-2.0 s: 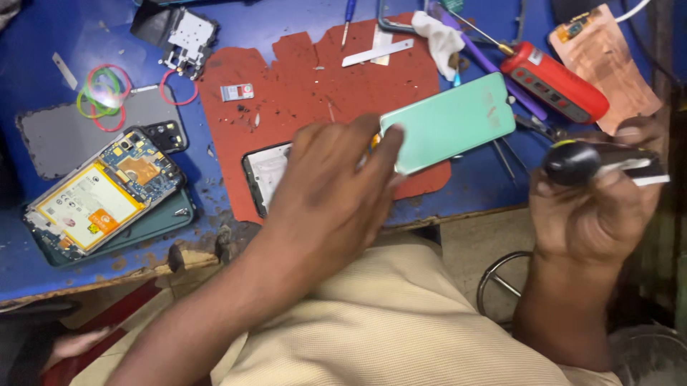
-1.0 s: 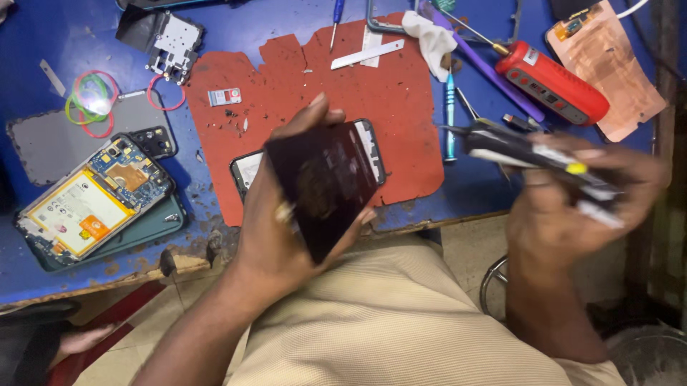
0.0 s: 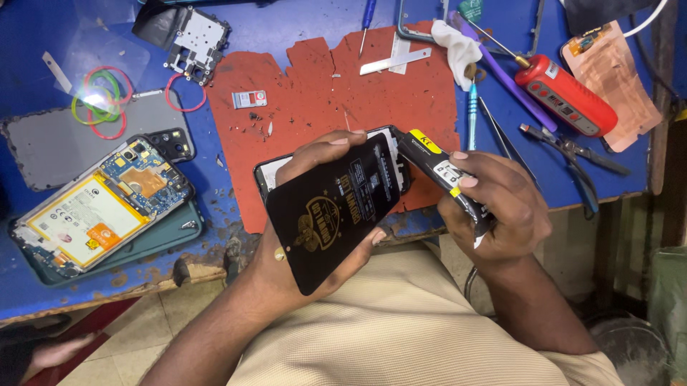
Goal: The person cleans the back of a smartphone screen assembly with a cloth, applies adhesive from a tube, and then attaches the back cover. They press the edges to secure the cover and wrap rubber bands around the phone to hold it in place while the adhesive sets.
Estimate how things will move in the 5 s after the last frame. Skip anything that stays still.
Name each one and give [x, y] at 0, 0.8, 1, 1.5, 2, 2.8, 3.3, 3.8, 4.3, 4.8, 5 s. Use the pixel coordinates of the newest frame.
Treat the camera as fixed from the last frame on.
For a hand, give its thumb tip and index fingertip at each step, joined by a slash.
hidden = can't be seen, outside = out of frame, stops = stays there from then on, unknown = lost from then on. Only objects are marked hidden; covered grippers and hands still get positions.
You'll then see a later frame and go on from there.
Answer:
adhesive tube: [442, 175] [437, 190] [440, 200] [448, 217] [556, 133] [479, 107] stops
right hand: [439, 186]/[473, 180] [444, 204]/[457, 184] [451, 213]/[466, 193] [471, 224]/[480, 209] [558, 131]/[593, 103] [430, 217]/[412, 189] [422, 178]/[399, 132] [422, 162]/[395, 128] [448, 163]/[413, 118] [442, 190]/[411, 164] [451, 193]/[417, 159]

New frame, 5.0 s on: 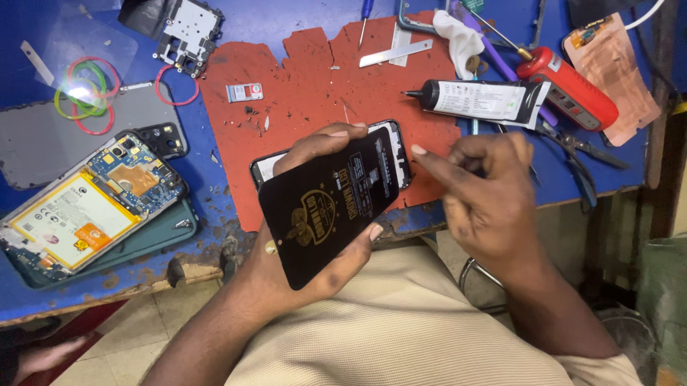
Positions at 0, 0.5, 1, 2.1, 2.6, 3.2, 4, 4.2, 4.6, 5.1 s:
phone screen assembly: [328, 204] [329, 203] [336, 200] [471, 170] [388, 188] [335, 184] [333, 176] [332, 174] [328, 172] [341, 185]
black phone body: [330, 167] [330, 167] [330, 167] [330, 167] [330, 167] [330, 167] [333, 178] [332, 176] [327, 175] [339, 181]
left hand: [372, 231]/[337, 146] [372, 229]/[336, 145] [385, 226]/[345, 144] [365, 181]/[375, 106] [409, 262]/[371, 124] [324, 246]/[276, 147] [308, 229]/[273, 131] [310, 225]/[267, 122] [298, 202]/[248, 122] [306, 208]/[269, 170]
right hand: [451, 188]/[417, 154] [446, 195]/[415, 169] [446, 186]/[429, 151] [420, 199]/[464, 84] [402, 205]/[424, 91] [392, 206]/[414, 82] [398, 202]/[381, 148] [396, 199]/[379, 161] [385, 183]/[379, 159] [380, 188]/[389, 121]

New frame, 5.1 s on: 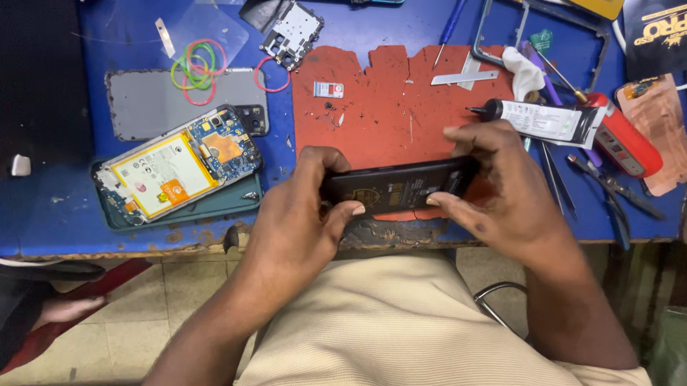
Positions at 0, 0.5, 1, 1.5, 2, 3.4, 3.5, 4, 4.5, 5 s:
phone screen assembly: [397, 189] [429, 191] [486, 139] [416, 169] [402, 170] [369, 190] [370, 186] [359, 182] [354, 179] [352, 182]
black phone body: [397, 184] [431, 190] [493, 142] [416, 175] [399, 177] [374, 194] [373, 190] [357, 187] [350, 185] [349, 186]
left hand: [360, 204]/[336, 164] [377, 201]/[352, 153] [409, 179]/[409, 120] [416, 159]/[432, 97] [394, 149]/[412, 94] [350, 170]/[364, 121] [350, 169]/[366, 120] [339, 167]/[356, 112] [331, 165]/[346, 108] [343, 174]/[346, 102]
right hand: [430, 198]/[451, 139] [468, 199]/[479, 172] [519, 186]/[534, 159] [446, 202]/[459, 176] [434, 208]/[446, 183] [398, 232]/[422, 180] [399, 228]/[429, 170] [395, 220]/[404, 173] stops

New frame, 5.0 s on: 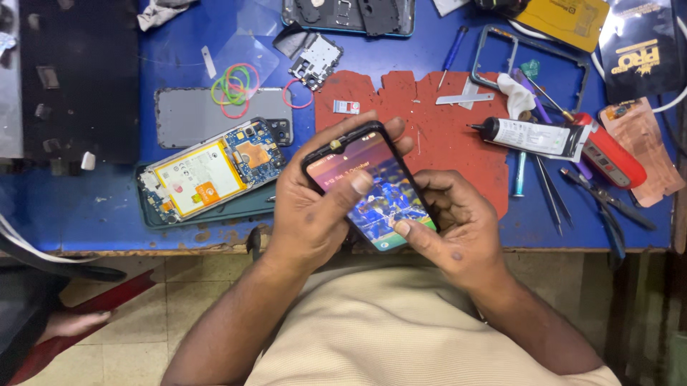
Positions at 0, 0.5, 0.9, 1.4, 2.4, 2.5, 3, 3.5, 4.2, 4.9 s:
phone screen assembly: [368, 187] [371, 187] [357, 192] [227, 234] [326, 246] [333, 240] [238, 182] [301, 148] [349, 163] [419, 213]
black phone body: [368, 187] [371, 187] [357, 192] [227, 234] [326, 243] [333, 238] [238, 182] [305, 144] [349, 163] [416, 207]
pink rubber band: [298, 93] [298, 93] [298, 93] [295, 91] [388, 183] [396, 185] [326, 165] [340, 129] [393, 153] [463, 189]
left hand: [364, 175]/[366, 116] [369, 171]/[381, 117] [347, 181]/[358, 125] [218, 227]/[221, 174] [335, 246]/[348, 203] [343, 242]/[346, 209] [224, 179]/[196, 156] [191, 103]/[230, 10] [360, 148]/[337, 89] [422, 223]/[439, 181]
right hand: [403, 226]/[411, 184] [401, 220]/[408, 180] [389, 223]/[394, 183] [310, 109]/[311, 98] [401, 201]/[385, 175] [384, 229]/[372, 154] [406, 244]/[418, 250] [570, 207]/[552, 244] [425, 216]/[412, 151] [467, 211]/[454, 160]

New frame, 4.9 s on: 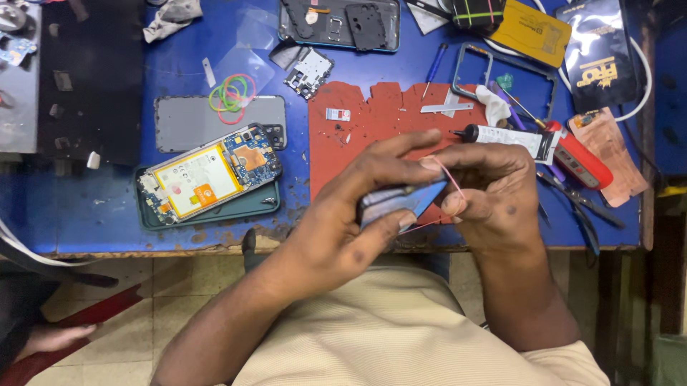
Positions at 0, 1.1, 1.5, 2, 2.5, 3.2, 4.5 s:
phone screen assembly: [406, 206] [316, 139] [291, 125] [333, 139] [343, 142] [385, 198] [374, 209]
black phone body: [403, 200] [316, 139] [291, 125] [333, 139] [343, 142] [385, 194] [376, 203]
pink rubber band: [445, 188] [329, 145] [295, 120] [335, 133] [342, 133] [390, 192] [383, 177]
left hand: [409, 216]/[422, 176] [312, 123]/[270, 68] [263, 109]/[224, 61] [298, 153]/[274, 65] [316, 164]/[276, 83] [377, 204]/[364, 180] [362, 189]/[357, 173]
right hand: [449, 206]/[437, 161] [381, 205]/[391, 196] [386, 208]/[397, 197] [371, 220]/[406, 128] [394, 197]/[414, 139] [394, 203]/[400, 171] [406, 189]/[406, 166]

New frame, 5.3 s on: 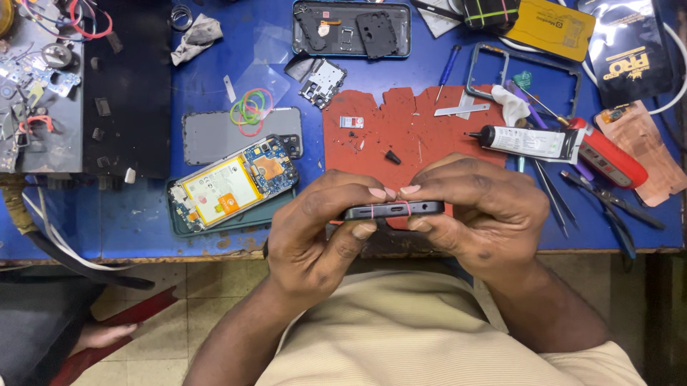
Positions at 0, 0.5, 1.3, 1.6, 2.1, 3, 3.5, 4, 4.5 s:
phone screen assembly: [394, 214] [349, 239] [249, 249] [243, 245] [254, 242] [347, 236] [404, 245] [355, 242] [395, 237]
black phone body: [394, 210] [349, 233] [249, 249] [243, 245] [254, 242] [346, 233] [403, 240] [355, 239] [394, 233]
pink rubber band: [391, 209] [346, 228] [245, 236] [240, 232] [254, 233] [348, 213] [410, 234] [353, 215] [399, 232]
bright green rubber band: [251, 108] [251, 108] [251, 108] [242, 100] [238, 92] [401, 197] [437, 255] [434, 210] [436, 198]
yellow rubber band: hidden hidden hidden hidden [227, 96] [340, 172] stops
light green rubber band: hidden hidden hidden hidden [223, 95] [358, 180] stops
left hand: [375, 223]/[373, 196] [373, 245]/[364, 187] [265, 233]/[263, 209] [261, 228]/[258, 204] [273, 225]/[272, 200] [366, 235]/[368, 208] [407, 264]/[411, 241] [376, 240]/[376, 226] [400, 247]/[407, 217]
right hand: [412, 229]/[418, 193] [375, 234]/[373, 205] [256, 102]/[239, 88] [251, 106]/[240, 93] [245, 102]/[243, 89] [421, 196]/[415, 200] [437, 288]/[410, 204] [523, 185]/[527, 211] [452, 211]/[420, 159]

